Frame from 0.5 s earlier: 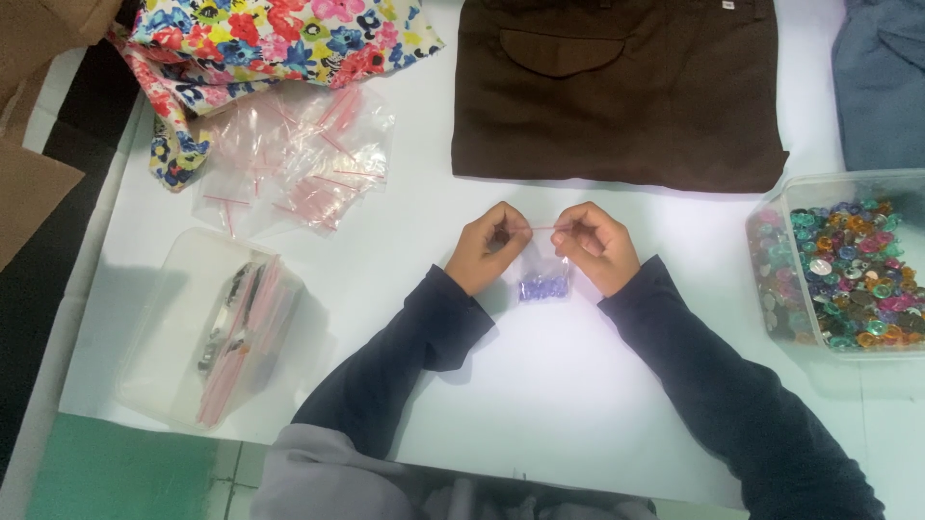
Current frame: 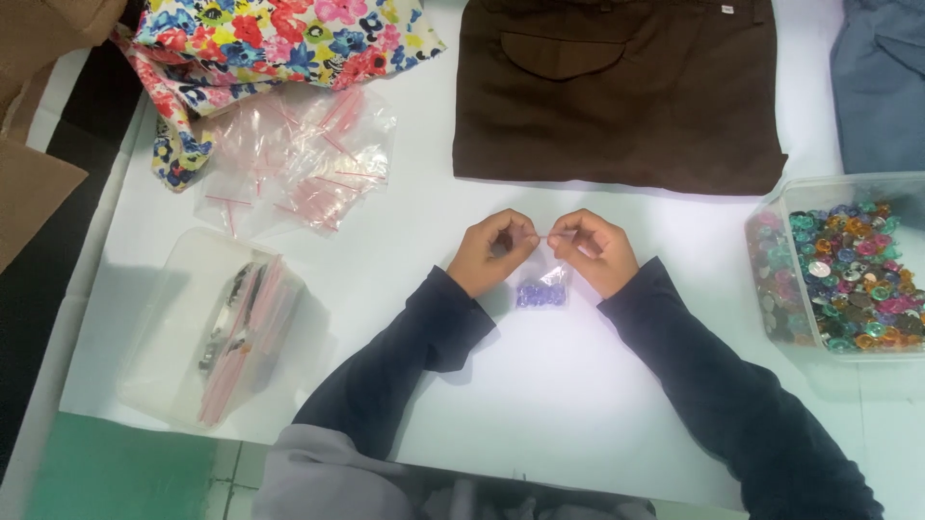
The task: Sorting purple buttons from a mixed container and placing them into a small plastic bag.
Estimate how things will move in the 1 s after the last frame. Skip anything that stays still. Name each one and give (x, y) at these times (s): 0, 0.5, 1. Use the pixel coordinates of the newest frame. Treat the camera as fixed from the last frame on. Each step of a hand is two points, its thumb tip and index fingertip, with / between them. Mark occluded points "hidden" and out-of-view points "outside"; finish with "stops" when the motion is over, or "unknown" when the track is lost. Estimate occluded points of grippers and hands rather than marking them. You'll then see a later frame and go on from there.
right hand: (548, 240)/(550, 237) (564, 230)/(559, 230) (550, 239)/(549, 237)

